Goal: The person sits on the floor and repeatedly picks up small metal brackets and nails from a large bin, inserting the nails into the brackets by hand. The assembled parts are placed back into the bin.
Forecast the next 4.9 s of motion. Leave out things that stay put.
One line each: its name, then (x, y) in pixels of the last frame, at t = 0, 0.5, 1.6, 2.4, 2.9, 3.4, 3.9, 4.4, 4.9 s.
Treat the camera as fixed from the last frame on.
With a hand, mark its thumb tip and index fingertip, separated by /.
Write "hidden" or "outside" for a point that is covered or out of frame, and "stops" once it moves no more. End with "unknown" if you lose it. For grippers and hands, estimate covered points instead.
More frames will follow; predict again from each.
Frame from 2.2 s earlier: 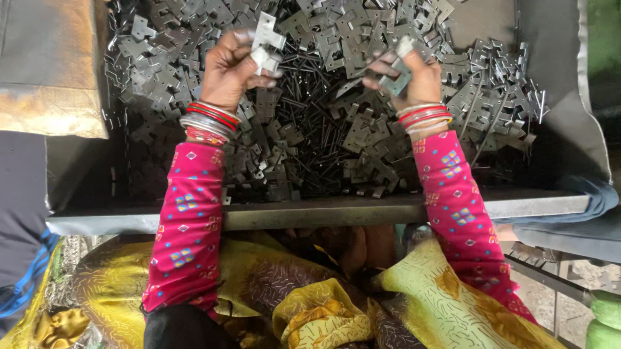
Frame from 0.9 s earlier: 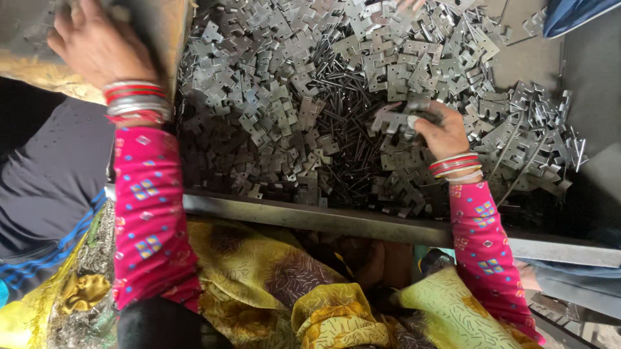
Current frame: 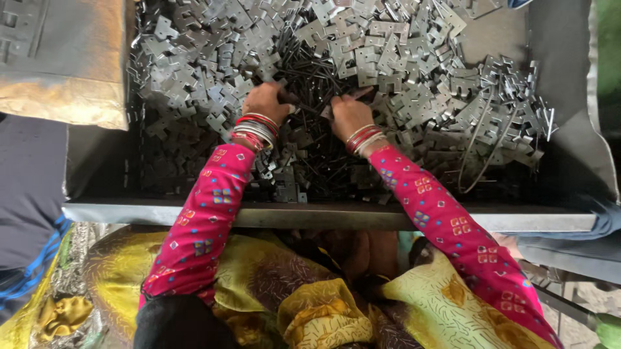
notched steel hinge bracket: (329, 112) (382, 103) hidden hidden hidden hidden hidden hidden hidden
notched steel hinge bracket: (287, 101) (300, 87) hidden hidden hidden hidden hidden hidden hidden
notched steel hinge bracket: hidden hidden (402, 92) (390, 95) (415, 100) (338, 115) hidden hidden hidden
notched steel hinge bracket: hidden hidden hidden hidden (311, 108) (328, 118) hidden hidden hidden
notched steel hinge bracket: hidden hidden hidden hidden hidden hidden hidden (375, 108) (436, 98)
left hand: (290, 108)/(279, 97) (297, 79)/(300, 71) (68, 33)/(63, 16) (306, 139)/(302, 123) (307, 100)/(303, 85) (333, 126)/(330, 112) (276, 98)/(278, 81) (70, 29)/(48, 16) (295, 135)/(298, 128)
right hand: (332, 117)/(337, 109) (377, 81)/(364, 84) (431, 87)/(425, 76) (378, 104)/(381, 99) (405, 82)/(403, 79) (341, 120)/(335, 113) (376, 125)/(377, 117) (389, 99)/(390, 93) (464, 78)/(429, 81)

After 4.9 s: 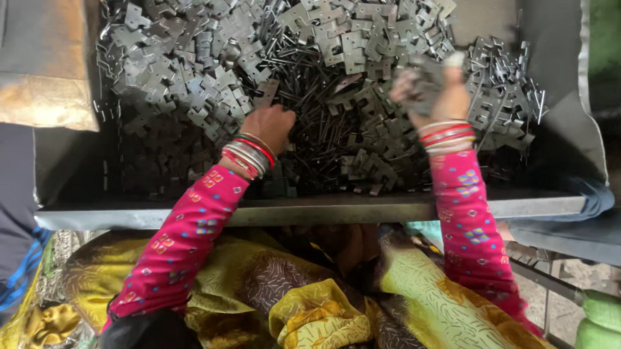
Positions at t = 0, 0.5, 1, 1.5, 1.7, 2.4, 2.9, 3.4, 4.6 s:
notched steel hinge bracket: (425, 82) (406, 90) (387, 96) (305, 89) (261, 46) hidden hidden hidden hidden
notched steel hinge bracket: hidden (279, 104) (275, 92) (295, 92) (254, 51) hidden hidden hidden hidden
notched steel hinge bracket: hidden hidden hidden hidden hidden (392, 83) (416, 91) (349, 138) hidden
left hand: (282, 126)/(285, 119) (279, 87)/(282, 93) (271, 85)/(276, 73) (292, 101)/(291, 80) (241, 76)/(244, 54) outside (273, 101)/(272, 91) (259, 81)/(258, 73) outside
right hand: (454, 61)/(417, 65) (332, 142)/(317, 128) (380, 74)/(369, 76) (341, 140)/(343, 122) (349, 124)/(359, 116) (420, 90)/(415, 69) (404, 95)/(396, 89) (338, 151)/(338, 141) (356, 163)/(360, 147)

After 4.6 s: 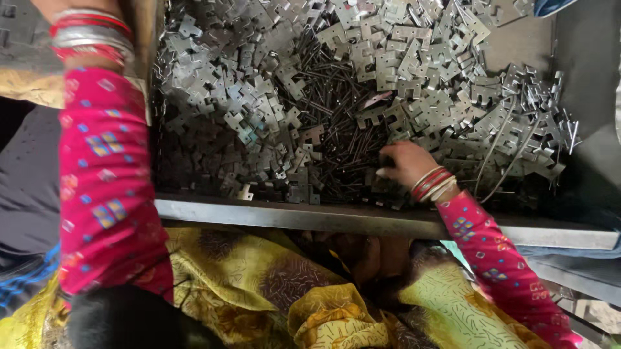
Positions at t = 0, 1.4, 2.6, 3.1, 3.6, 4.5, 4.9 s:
notched steel hinge bracket: hidden (318, 86) (355, 135) hidden hidden hidden hidden
notched steel hinge bracket: hidden (382, 130) (361, 132) hidden hidden hidden hidden
notched steel hinge bracket: hidden hidden hidden hidden (385, 124) (374, 153) (381, 116)
left hand: (156, 1)/outside (297, 92)/(302, 75) (359, 141)/(355, 118) unknown
right hand: (379, 173)/(384, 158) (369, 145)/(374, 132) (375, 111)/(360, 120) (377, 175)/(376, 153) (404, 126)/(400, 118) (374, 159)/(370, 146) (386, 126)/(388, 114)

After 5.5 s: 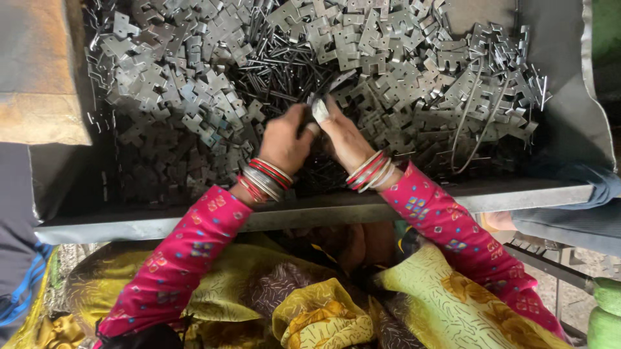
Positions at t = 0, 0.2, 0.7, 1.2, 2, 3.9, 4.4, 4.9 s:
notched steel hinge bracket: (316, 105) (298, 94) hidden hidden hidden hidden hidden hidden
notched steel hinge bracket: (310, 111) (289, 106) hidden hidden hidden hidden hidden hidden
notched steel hinge bracket: hidden hidden hidden hidden hidden (332, 88) (416, 69) (309, 114)
left hand: (312, 126)/(306, 108) (288, 113)/(291, 101) (164, 51)/(157, 26) (107, 10)/outside (221, 90)/(220, 79) (132, 38)/(130, 38) (231, 107)/(213, 84) (256, 100)/(260, 89)
right hand: (321, 108)/(318, 98) (335, 108)/(337, 88) (379, 77)/(387, 64) (401, 75)/(397, 67) (367, 105)/(378, 95) (346, 78)/(348, 75) (444, 38)/(424, 33) (301, 125)/(303, 112)

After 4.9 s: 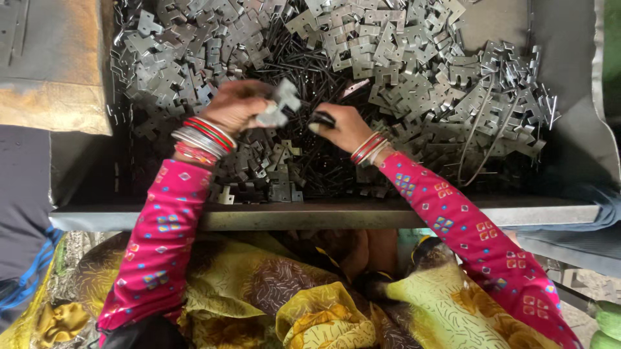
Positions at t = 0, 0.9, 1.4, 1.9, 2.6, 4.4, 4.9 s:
notched steel hinge bracket: (323, 119) (313, 106) hidden hidden hidden hidden hidden
notched steel hinge bracket: (278, 104) (305, 111) hidden hidden hidden hidden hidden
notched steel hinge bracket: hidden hidden hidden (368, 80) (340, 87) hidden hidden
left hand: (274, 103)/(277, 92) (308, 120)/(306, 101) unknown
right hand: (315, 129)/(317, 117) (317, 102)/(314, 91) (395, 102)/(417, 88) (396, 73)/(392, 67) (328, 97)/(346, 88) (387, 81)/(407, 70) (445, 43)/(443, 24)

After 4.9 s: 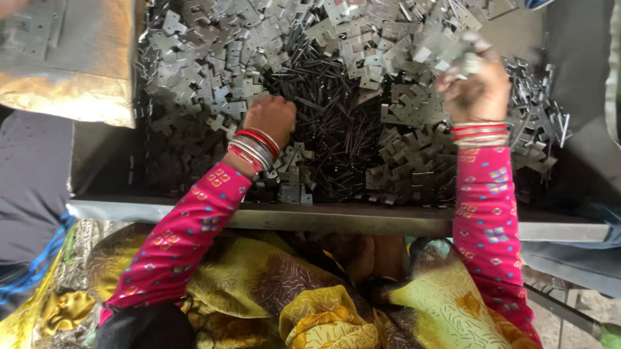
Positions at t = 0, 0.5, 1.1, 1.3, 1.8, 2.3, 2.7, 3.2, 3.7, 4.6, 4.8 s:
notched steel hinge bracket: (456, 56) (356, 85) (420, 79) (375, 107) hidden hidden hidden hidden hidden hidden hidden
notched steel hinge bracket: hidden (296, 101) (278, 69) (316, 92) hidden hidden hidden hidden hidden hidden hidden
notched steel hinge bracket: hidden hidden hidden hidden hidden hidden (488, 69) (346, 143) (393, 103) hidden hidden
notched steel hinge bracket: hidden hidden hidden hidden hidden hidden hidden (319, 116) (297, 99) hidden hidden
left hand: (284, 121)/(283, 113) (295, 92)/(291, 86) (270, 72)/(270, 68) (320, 95)/(318, 78) (170, 47)/(174, 28) (213, 47)/(213, 31) (305, 152)/(298, 144) (307, 108)/(308, 104) (294, 82)/(299, 77) (41, 35)/(38, 27) (82, 30)/(43, 8)
right hand: (465, 58)/(463, 40) (345, 92)/(349, 82) (425, 55)/(420, 55) (371, 91)/(363, 88) (394, 116)/(405, 105) (393, 116)/(408, 100) (536, 58)/(490, 56) (342, 154)/(342, 140) (380, 106)/(376, 106) (388, 129)/(383, 111) (395, 130)/(393, 125)

